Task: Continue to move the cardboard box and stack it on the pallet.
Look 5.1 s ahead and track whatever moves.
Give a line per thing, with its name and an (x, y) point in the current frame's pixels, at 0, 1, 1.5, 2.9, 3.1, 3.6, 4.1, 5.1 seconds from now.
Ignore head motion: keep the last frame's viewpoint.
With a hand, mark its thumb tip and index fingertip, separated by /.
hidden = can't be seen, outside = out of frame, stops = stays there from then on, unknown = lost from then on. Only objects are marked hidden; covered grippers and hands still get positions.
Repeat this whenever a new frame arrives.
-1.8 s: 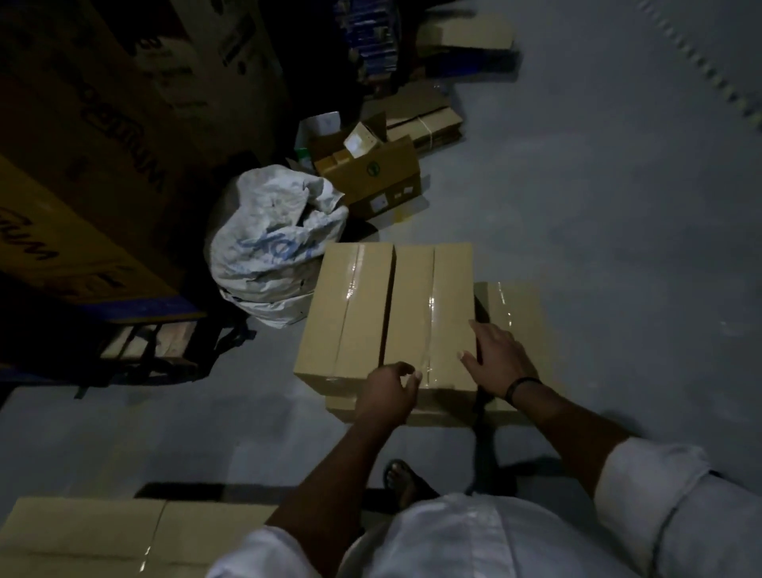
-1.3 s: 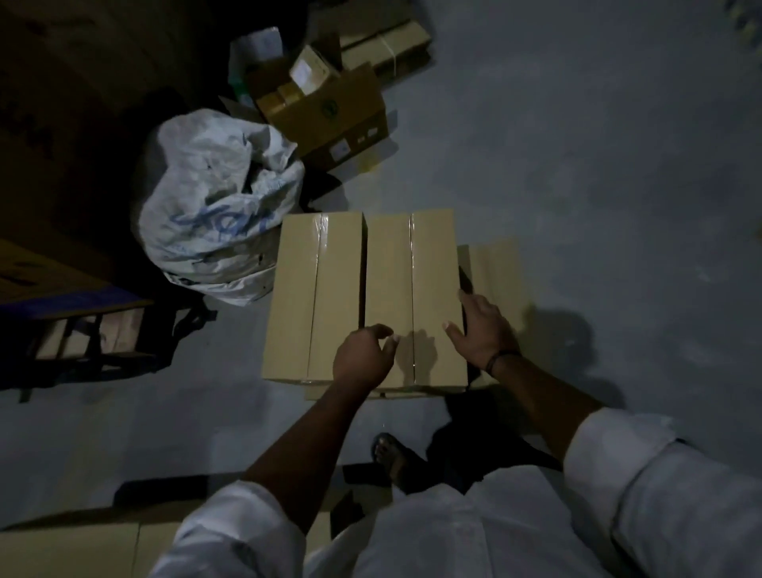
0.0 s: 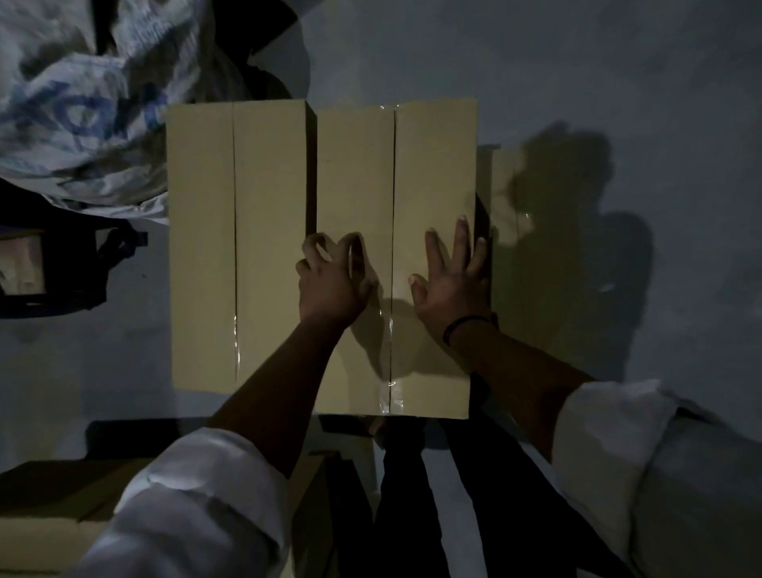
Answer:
taped brown cardboard box: (394, 256) (455, 286) (284, 564) outside outside outside outside outside
left hand: (374, 283)/(353, 239) (465, 372)/(393, 252) outside outside outside outside outside outside
right hand: (415, 277)/(434, 230) (484, 325)/(544, 220) unknown

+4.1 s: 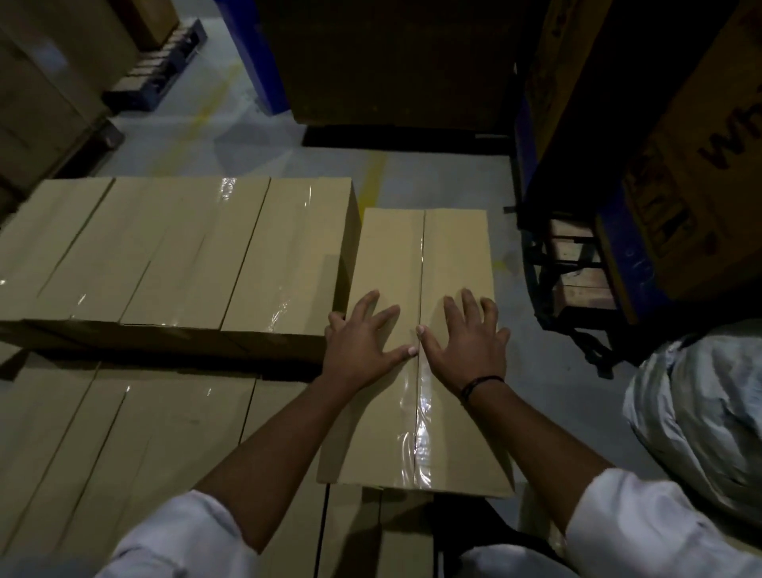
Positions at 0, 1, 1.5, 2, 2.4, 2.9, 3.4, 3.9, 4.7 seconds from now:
taped brown cardboard box: (420, 336) (397, 261) (392, 269) (387, 269) (388, 261) stops
left hand: (416, 349)/(394, 304) (366, 319)/(354, 277) (340, 362)/(347, 305) (331, 353)/(338, 304) (331, 343)/(334, 310) (335, 343)/(335, 309) (338, 318)/(330, 314) (327, 326)/(328, 321) (341, 339)/(336, 304)
right hand: (425, 328)/(449, 300) (415, 293)/(419, 273) (419, 359)/(431, 328) (430, 346)/(427, 331) (429, 336)/(426, 325) (429, 336)/(427, 325) (422, 333)/(427, 318) (423, 338)/(427, 322) (416, 313)/(445, 297)

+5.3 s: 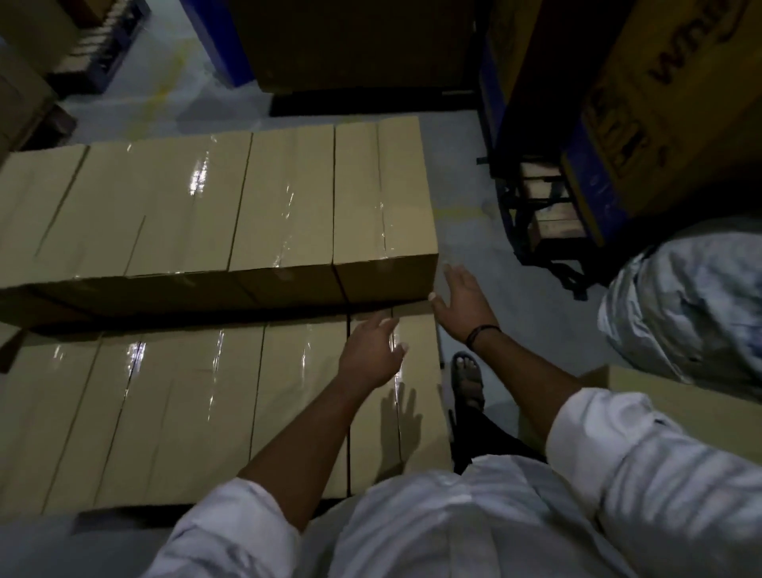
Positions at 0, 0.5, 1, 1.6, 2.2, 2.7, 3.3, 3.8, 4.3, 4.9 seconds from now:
taped brown cardboard box: (685, 417) (685, 417) (685, 417) (685, 417) (685, 417) (704, 452) (695, 466) (729, 540) (597, 488) (417, 422)
left hand: (405, 346)/(395, 317) (469, 379)/(463, 348) (665, 549)/(651, 502) outside outside (732, 423)/(732, 412) (753, 468)/outside outside (678, 577)/(634, 483) (408, 495)/(379, 410)
right hand: (433, 293)/(448, 264) (489, 367)/(510, 333) (680, 541)/(716, 507) outside outside (732, 490)/outside (748, 489)/outside outside (701, 576)/(737, 541) (410, 458)/(453, 416)

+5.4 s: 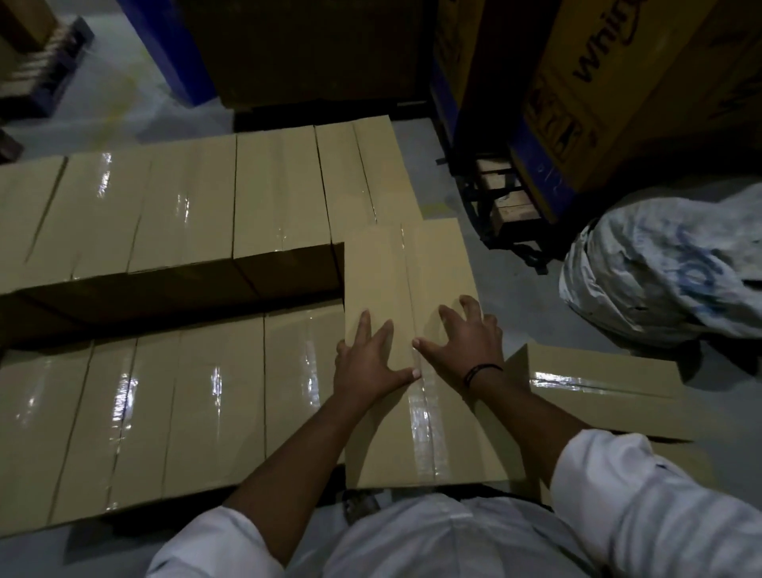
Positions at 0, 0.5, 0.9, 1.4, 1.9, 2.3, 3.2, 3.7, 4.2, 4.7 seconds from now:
taped brown cardboard box: (416, 343) (417, 337) (407, 343) (396, 348) (398, 341) (401, 342) (400, 327) (396, 309) (389, 305) (386, 301)
left hand: (420, 372)/(388, 320) (433, 359)/(397, 314) (424, 363)/(389, 320) (407, 370)/(378, 332) (404, 364)/(379, 327) (407, 364)/(383, 327) (396, 449)/(378, 386) (411, 444)/(377, 390) (399, 446)/(372, 392) (396, 441)/(369, 386)
right hand: (416, 340)/(442, 310) (429, 328)/(447, 300) (423, 336)/(437, 307) (410, 344)/(421, 315) (411, 338)/(422, 311) (415, 337)/(426, 310) (437, 433)/(456, 372) (446, 456)/(458, 378) (437, 459)/(453, 381) (434, 453)/(450, 377)

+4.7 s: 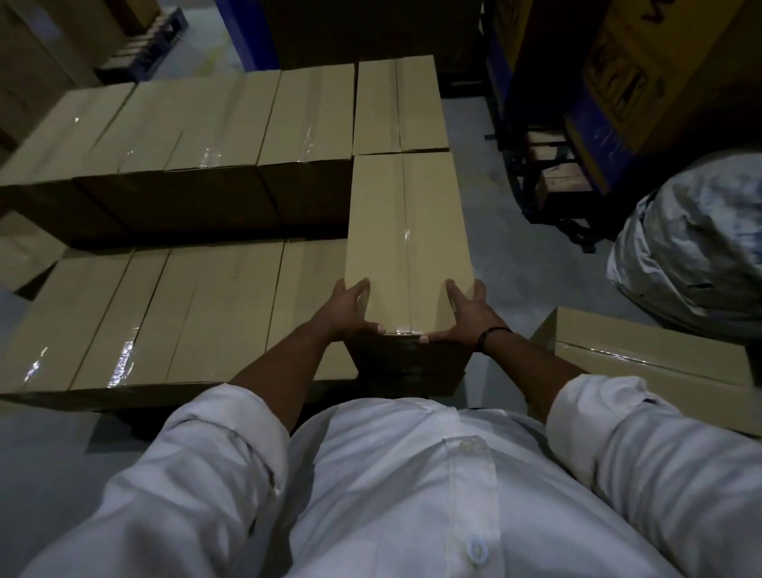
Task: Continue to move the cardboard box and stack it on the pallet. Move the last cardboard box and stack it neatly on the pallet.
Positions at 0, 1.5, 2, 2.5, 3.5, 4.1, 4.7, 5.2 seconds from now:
taped brown cardboard box: (407, 242) (390, 260) stops
left hand: (383, 330)/(364, 278) (517, 353)/(513, 315) (585, 476)/(598, 434) outside/(710, 564) outside outside outside outside
right hand: (420, 343)/(451, 277) (550, 351)/(576, 334) (647, 518)/(695, 523) outside outside outside outside outside

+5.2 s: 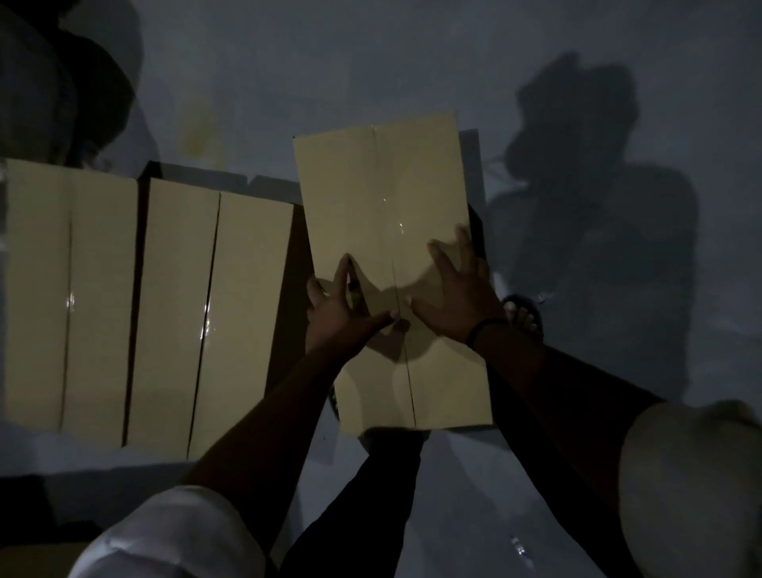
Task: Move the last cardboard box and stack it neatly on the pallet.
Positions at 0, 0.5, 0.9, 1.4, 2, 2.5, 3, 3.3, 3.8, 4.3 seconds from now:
taped brown cardboard box: (394, 274) (488, 303) hidden hidden hidden hidden hidden outside outside outside
left hand: (402, 312)/(347, 254) (592, 387)/(268, 217) unknown
right hand: (410, 301)/(430, 246) (528, 259)/(569, 103) unknown

